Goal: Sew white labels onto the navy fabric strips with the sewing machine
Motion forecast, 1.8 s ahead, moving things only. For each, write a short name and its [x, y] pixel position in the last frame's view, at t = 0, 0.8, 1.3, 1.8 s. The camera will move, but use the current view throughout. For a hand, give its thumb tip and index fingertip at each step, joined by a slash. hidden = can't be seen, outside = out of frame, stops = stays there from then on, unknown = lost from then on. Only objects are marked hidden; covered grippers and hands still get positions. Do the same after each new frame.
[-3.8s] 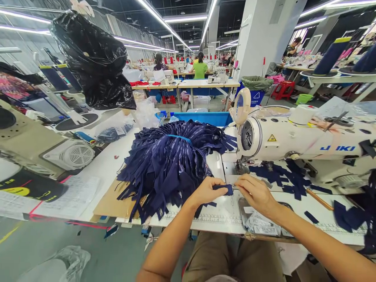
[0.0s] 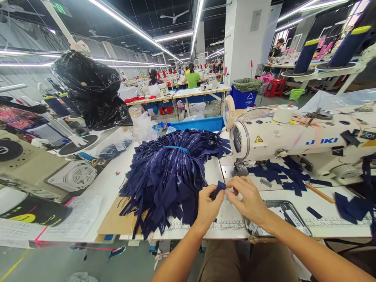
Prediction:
small grey label: [266, 183] [266, 183] [266, 183] [231, 189]
left hand: [222, 192]/[220, 201] [224, 193]/[220, 201] [225, 191]/[224, 192] [226, 189]/[224, 193]
right hand: [229, 189]/[228, 193] [232, 190]/[231, 196] [269, 184]/[272, 187] [239, 191]/[240, 196]

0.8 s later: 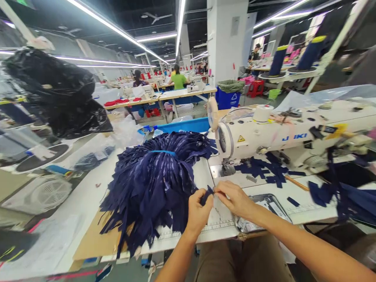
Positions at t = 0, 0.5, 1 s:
small grey label: [251, 179] [252, 180] [219, 191]
left hand: [213, 196]/[210, 204] [214, 193]/[214, 194] [214, 192]/[213, 195]
right hand: [221, 191]/[220, 197] [255, 181]/[258, 183] [227, 192]/[228, 196]

